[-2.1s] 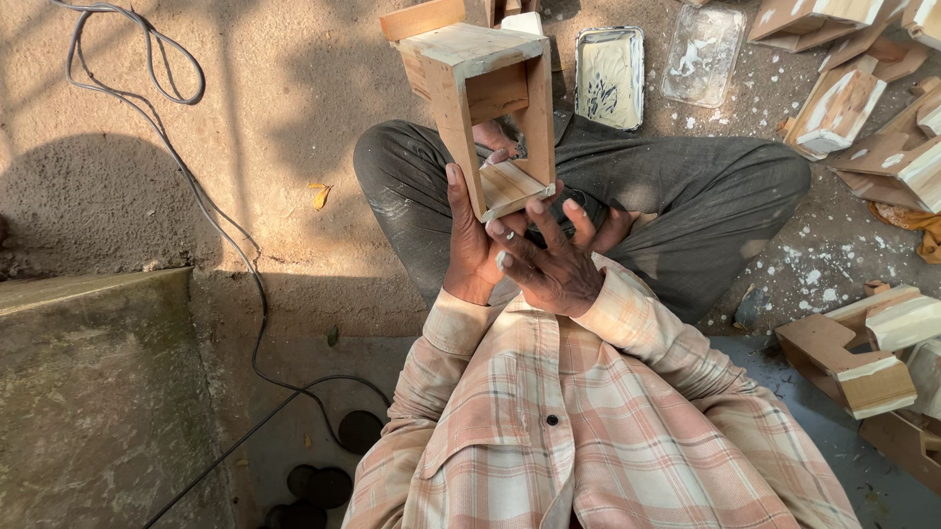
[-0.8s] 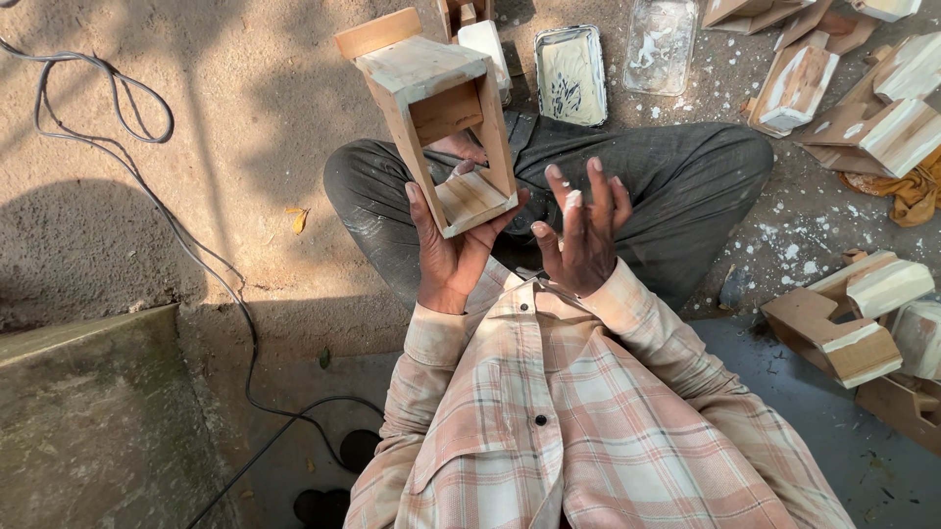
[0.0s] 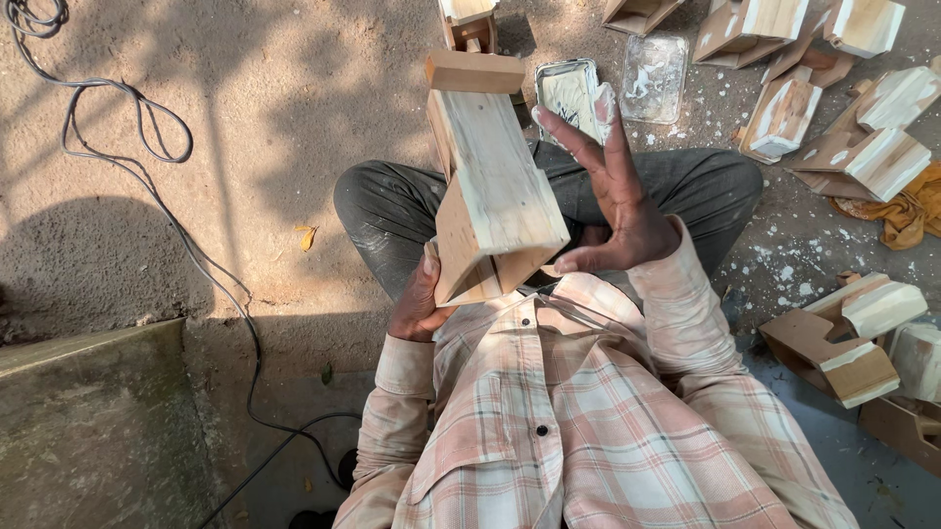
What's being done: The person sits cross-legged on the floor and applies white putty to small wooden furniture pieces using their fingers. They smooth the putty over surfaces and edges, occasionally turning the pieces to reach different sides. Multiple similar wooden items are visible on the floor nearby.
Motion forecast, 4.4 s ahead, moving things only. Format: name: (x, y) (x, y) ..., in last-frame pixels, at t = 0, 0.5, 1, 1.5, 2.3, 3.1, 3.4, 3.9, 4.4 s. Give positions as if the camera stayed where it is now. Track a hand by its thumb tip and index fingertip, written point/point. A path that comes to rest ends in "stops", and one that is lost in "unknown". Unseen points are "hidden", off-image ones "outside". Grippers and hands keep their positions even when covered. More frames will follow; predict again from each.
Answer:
wooden toy truck body: (488, 184) (510, 202) (505, 215) (503, 231) (512, 222) (490, 198) (481, 237) (498, 199) (509, 143)
left hand: (427, 258)/(457, 236) (446, 293)/(466, 239) (427, 292)/(463, 231) (445, 293)/(440, 206) (431, 292)/(377, 157) (415, 262)/(411, 202) (403, 254)/(403, 194) (427, 188)/(439, 131) (484, 232)/(490, 178)
right hand: (564, 273)/(612, 101) (562, 192)/(630, 74) (572, 165)/(636, 88) (593, 163)/(638, 87) (613, 189)/(640, 105) (619, 232)/(656, 125) (639, 252)/(660, 128) (566, 263)/(589, 141) (563, 219)/(605, 136)

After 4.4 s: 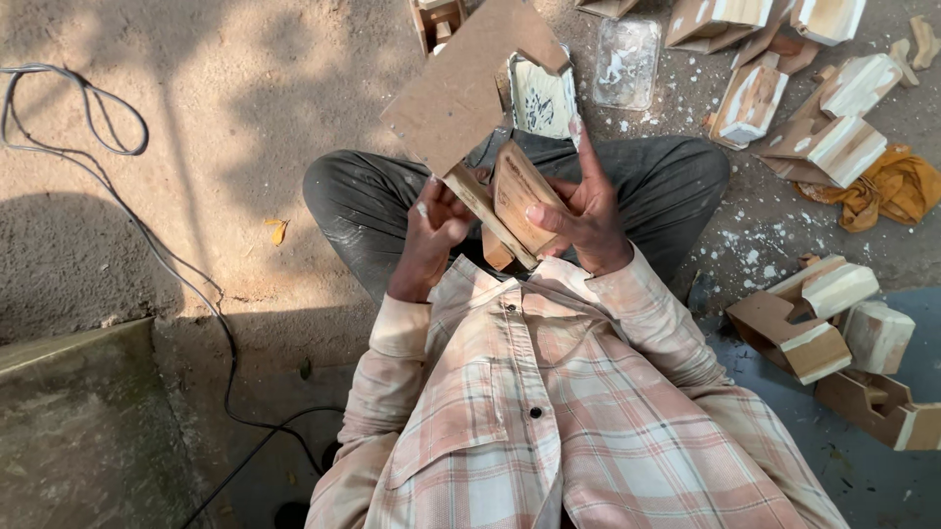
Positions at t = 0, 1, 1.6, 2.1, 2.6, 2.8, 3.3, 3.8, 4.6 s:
wooden toy truck body: (482, 135) (485, 153) (485, 164) (479, 155) (486, 152) (489, 153) (492, 152) (488, 152) (415, 146)
left hand: (459, 226)/(464, 170) (475, 212)/(471, 176) (468, 218)/(464, 183) (458, 205)/(457, 173) (465, 202)/(465, 176) (467, 202)/(464, 171) (471, 198)/(470, 172) (466, 191)/(465, 177) (387, 188)/(399, 161)
right hand: (538, 211)/(578, 126) (528, 214)/(576, 125) (532, 250)/(576, 155) (544, 259)/(578, 167) (559, 230)/(521, 239) (567, 228)/(522, 243) (560, 232)/(524, 246) (550, 246)/(524, 253) (579, 136)/(567, 105)

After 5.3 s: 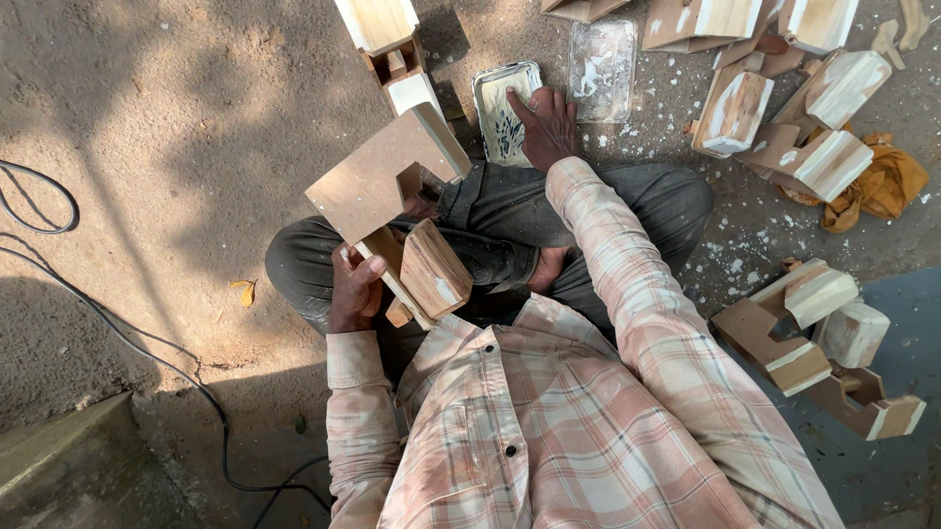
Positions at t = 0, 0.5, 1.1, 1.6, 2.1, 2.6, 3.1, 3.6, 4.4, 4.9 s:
wooden toy truck body: (394, 209) (396, 209) (420, 190) (430, 187) (437, 188) (442, 190) stops
left hand: (378, 260)/(379, 227) (379, 259)/(381, 226) (401, 238)/(406, 208) (409, 232)/(415, 206) (415, 232)/(421, 207) (417, 235)/(421, 209) (420, 236)/(423, 214) stops
right hand: (534, 124)/(504, 89) (529, 127)/(514, 102) (502, 260)/(472, 267) (512, 277)/(471, 284) (511, 250)/(469, 268) (508, 271)/(466, 277) (507, 284)/(466, 268) (506, 243)/(453, 257) (496, 267)/(450, 253) (511, 318)/(459, 263)

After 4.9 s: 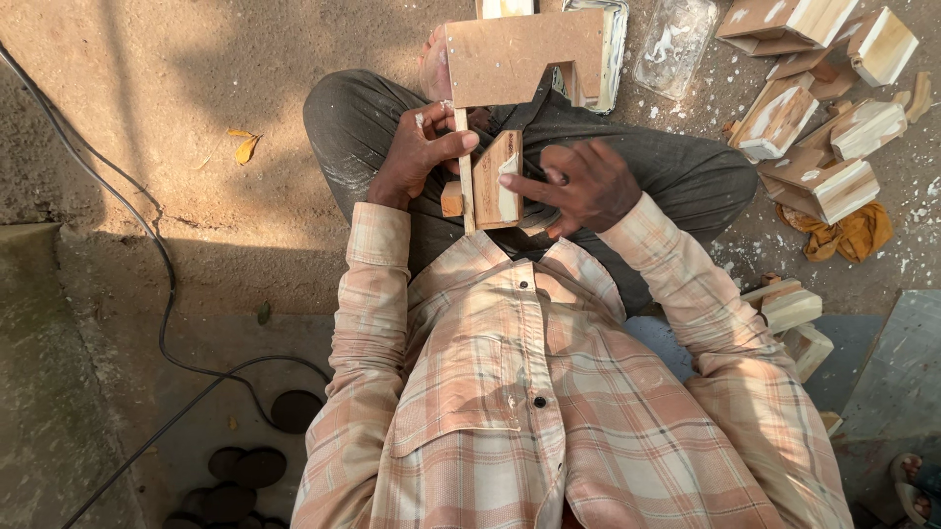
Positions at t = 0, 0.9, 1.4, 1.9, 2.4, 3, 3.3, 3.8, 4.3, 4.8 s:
wooden toy truck body: (506, 106) (507, 109) (509, 114) (485, 104) (422, 75) (432, 94) (419, 90) (415, 66) (441, 67) (443, 70)
left hand: (471, 140)/(473, 124) (473, 144)/(470, 129) (474, 148)/(475, 128) (451, 138)/(460, 116) (386, 126)/(411, 102) (397, 137)/(416, 106) (385, 134)/(408, 117) (372, 107)/(403, 91) (395, 103)/(445, 82) (401, 104)/(449, 88)
right hand: (542, 246)/(506, 175) (533, 233)/(517, 157) (549, 153)/(524, 123) (564, 167)/(550, 148) (600, 88)/(592, 48) (595, 83)/(584, 40) (595, 75)/(594, 45) (539, 166)/(535, 132) (464, 184)/(460, 136) (489, 156)/(457, 137)

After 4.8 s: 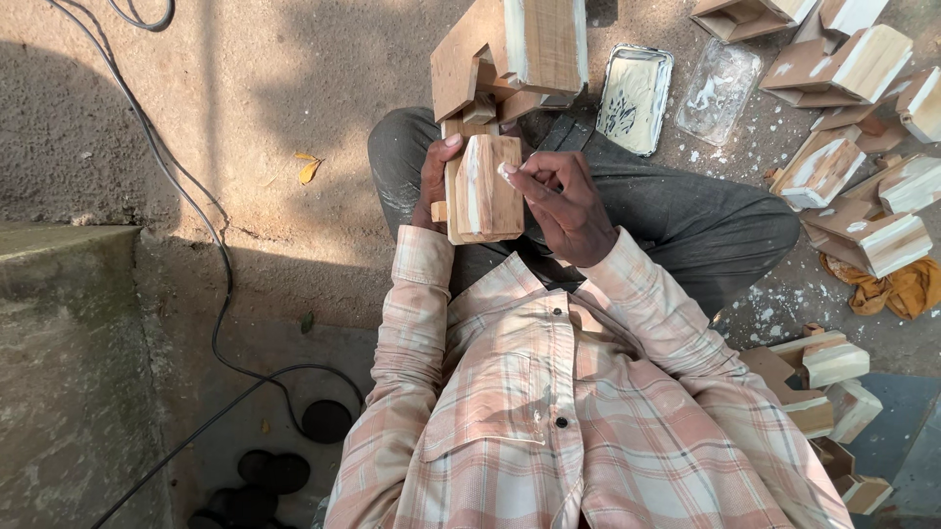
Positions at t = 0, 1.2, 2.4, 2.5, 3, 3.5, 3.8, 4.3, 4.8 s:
wooden toy truck body: (494, 109) (505, 112) (509, 111) (509, 110) (510, 113) stops
left hand: (453, 138)/(498, 125) (462, 141)/(491, 143) (463, 147)/(490, 149) (469, 155)/(485, 146) (468, 142)/(495, 147) (466, 145)/(494, 150) (465, 145)/(498, 145) (464, 144)/(503, 143) (465, 144)/(507, 139)
right hand: (533, 190)/(506, 171) (536, 173)/(497, 173) (550, 158)/(507, 156) (550, 157)/(506, 156) (541, 158)/(499, 158) (550, 171)/(508, 155) (542, 191)/(500, 191) (544, 203)/(497, 206) (546, 187)/(496, 191)

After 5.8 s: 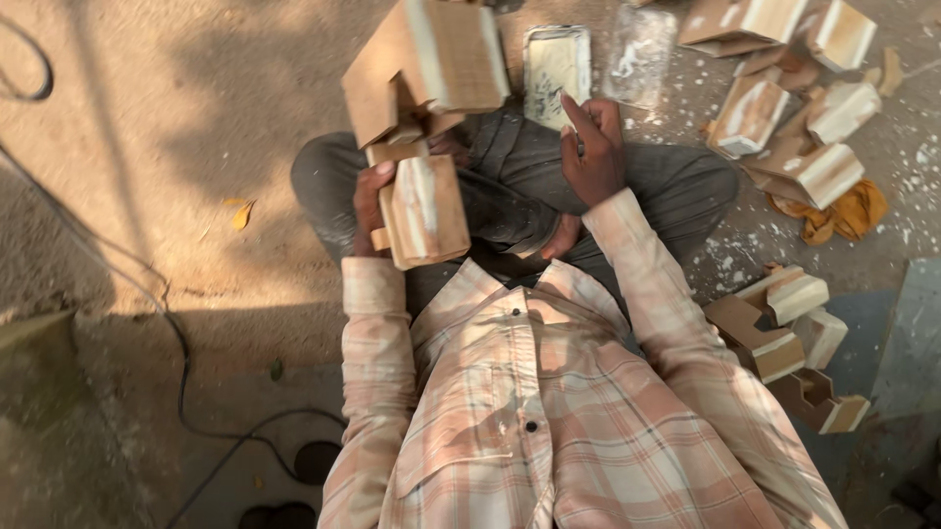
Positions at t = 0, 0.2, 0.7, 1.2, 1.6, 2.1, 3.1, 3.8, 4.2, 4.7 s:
wooden toy truck body: (419, 129) (418, 135) (411, 147) (413, 146) (438, 132) (460, 126) (462, 128) stops
left hand: (390, 170)/(425, 128) (383, 169)/(415, 123) (375, 182)/(398, 172) (375, 181)/(401, 172) (402, 167)/(427, 159) (417, 157)/(439, 157) (423, 160)/(451, 162) (424, 160)/(445, 156) (423, 160)/(448, 161) (426, 165)/(454, 166)
right hand: (569, 130)/(562, 96) (578, 111)/(564, 75) (555, 109)/(526, 73) (559, 104)/(542, 76) (546, 163)/(539, 135) (500, 182)/(454, 183) (496, 161)/(446, 164) (502, 202)/(451, 208) (505, 208)/(453, 218) (499, 191)/(453, 177)

